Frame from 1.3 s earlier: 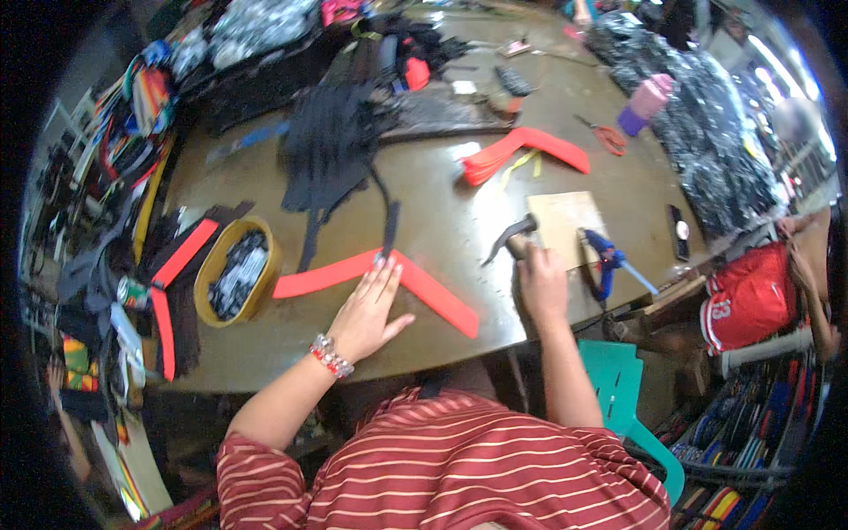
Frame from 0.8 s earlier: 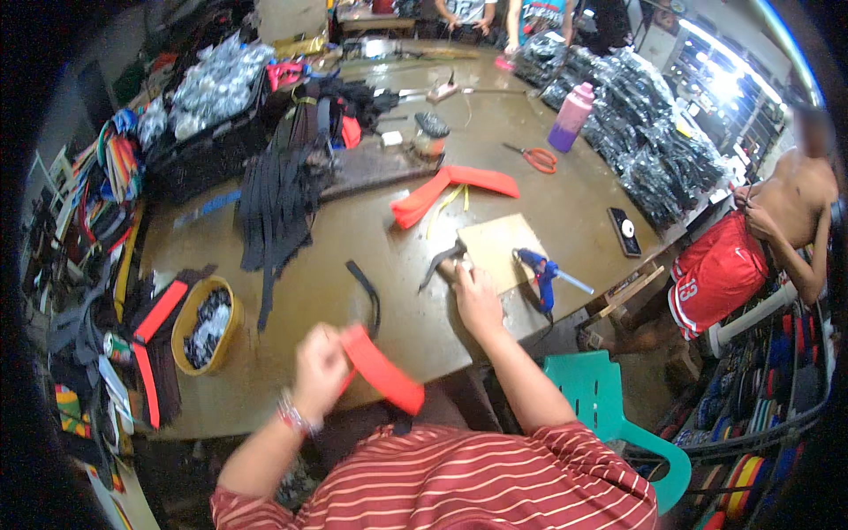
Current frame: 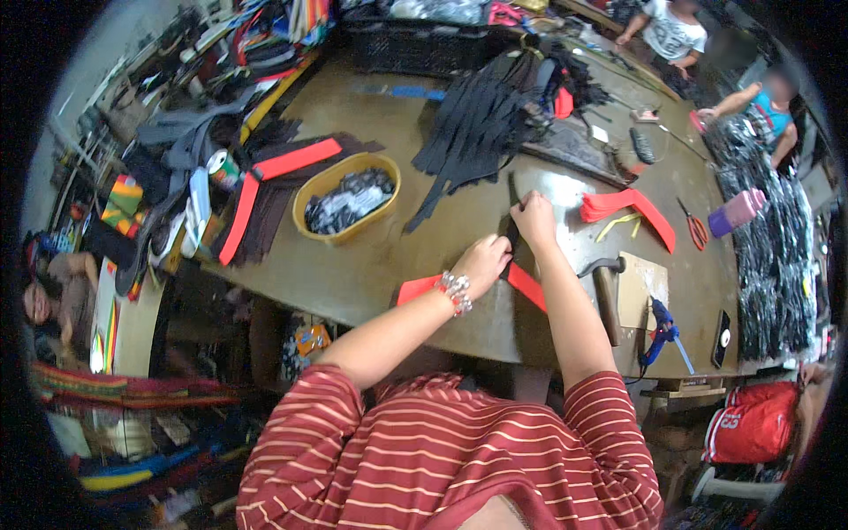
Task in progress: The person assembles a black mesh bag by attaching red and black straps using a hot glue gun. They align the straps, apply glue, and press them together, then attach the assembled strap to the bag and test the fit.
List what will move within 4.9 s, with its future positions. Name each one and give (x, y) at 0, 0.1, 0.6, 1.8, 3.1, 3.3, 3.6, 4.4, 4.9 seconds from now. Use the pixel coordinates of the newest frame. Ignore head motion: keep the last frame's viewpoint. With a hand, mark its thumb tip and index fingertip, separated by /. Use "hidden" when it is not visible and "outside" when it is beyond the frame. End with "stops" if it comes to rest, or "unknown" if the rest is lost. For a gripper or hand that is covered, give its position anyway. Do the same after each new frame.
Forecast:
red V-shaped strap: (513, 273) (511, 272) (506, 272) (494, 266) (509, 270) stops
black webbing strip: (513, 232) (522, 225) (494, 284) (493, 289) (509, 255) stops
small black and white label: hidden hidden hidden hidden (519, 300) (545, 311) (540, 315) (536, 298) (537, 293)
left hand: (506, 260)/(504, 248) (506, 259)/(505, 238) (490, 255)/(498, 252) (471, 306)/(493, 300) (513, 296)/(517, 294) (530, 320)/(538, 297) (531, 314)/(537, 301) (527, 296)/(532, 290) (529, 292)/(534, 286)
right hand: (513, 206)/(526, 205) (527, 204)/(534, 205) (506, 282)/(509, 275) (504, 284)/(500, 274) (526, 305)/(533, 287) (546, 324)/(546, 315) (550, 331)/(556, 315) unknown

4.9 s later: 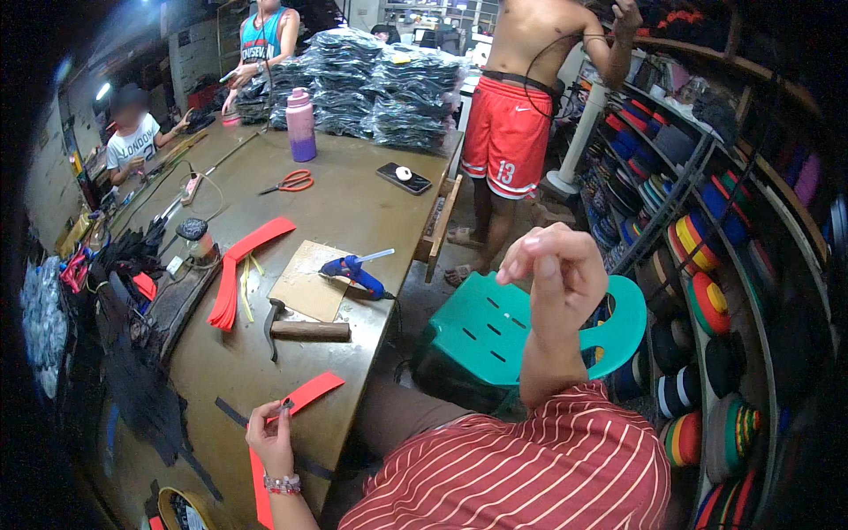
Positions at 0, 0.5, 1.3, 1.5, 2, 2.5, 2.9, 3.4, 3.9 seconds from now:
right hand: (535, 253)/(522, 244) (632, 100)/(597, 88) (602, 56)/(618, 55) (599, 51)/(615, 50) (585, 36)/(598, 28) (572, 123)/(552, 131) (339, 389)/(331, 384) (351, 386)/(337, 377) (352, 385)/(338, 377)

